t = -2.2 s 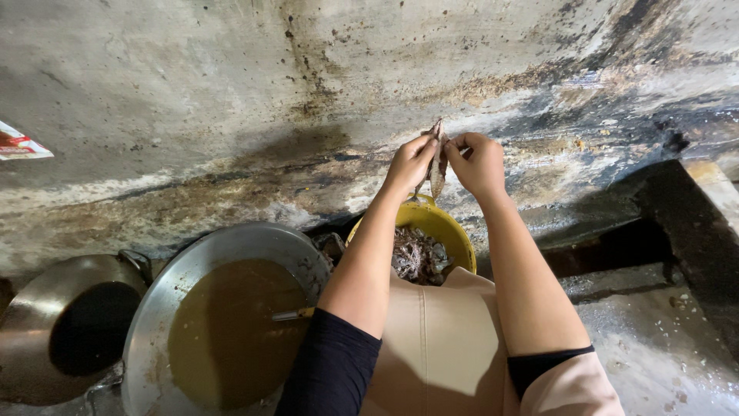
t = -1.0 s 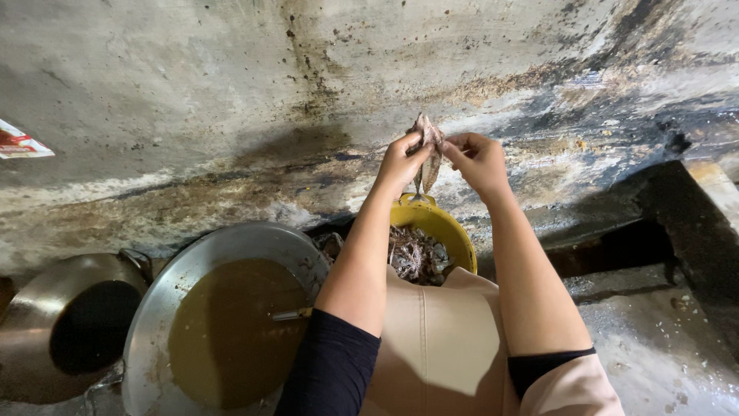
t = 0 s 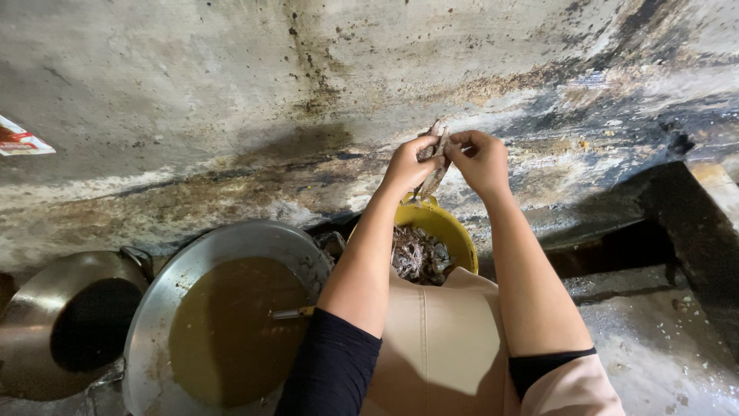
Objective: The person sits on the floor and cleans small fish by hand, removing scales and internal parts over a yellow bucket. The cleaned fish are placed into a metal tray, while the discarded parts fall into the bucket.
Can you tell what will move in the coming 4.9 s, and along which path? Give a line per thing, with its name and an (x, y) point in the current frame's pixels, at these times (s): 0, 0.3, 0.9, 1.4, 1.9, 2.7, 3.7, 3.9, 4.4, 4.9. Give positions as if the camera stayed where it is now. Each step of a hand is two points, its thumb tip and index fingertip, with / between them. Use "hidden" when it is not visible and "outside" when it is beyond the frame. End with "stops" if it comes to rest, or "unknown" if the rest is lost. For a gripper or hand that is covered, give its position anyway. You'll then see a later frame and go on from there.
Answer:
left hand: (444, 161)/(436, 139) (442, 161)/(438, 140) (437, 181)/(441, 152) (426, 164)/(428, 141) (435, 140)/(431, 125) (444, 150)/(443, 133) (443, 149)/(444, 132) (438, 146)/(437, 128) (440, 139)/(436, 120) (439, 139)/(435, 122)
right hand: (451, 148)/(454, 141) (455, 146)/(454, 134) (442, 170)/(439, 162) (465, 139)/(465, 134) (444, 148)/(449, 142) (456, 136)/(460, 135) (463, 134)/(464, 137) (463, 134)/(466, 136) (451, 139)/(453, 137) (456, 140)/(454, 142)

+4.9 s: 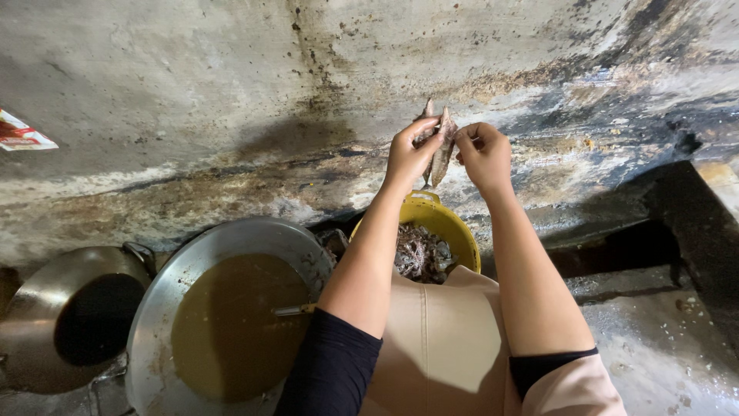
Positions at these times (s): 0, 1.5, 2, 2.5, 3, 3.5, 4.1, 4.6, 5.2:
right hand: (460, 137)/(458, 139) (466, 131)/(468, 133) (461, 135)/(465, 138) (467, 133)/(470, 136) (462, 133)/(466, 132) (466, 130)/(470, 133) (471, 129)/(471, 134) (450, 152)/(457, 138) (466, 132)/(466, 131)

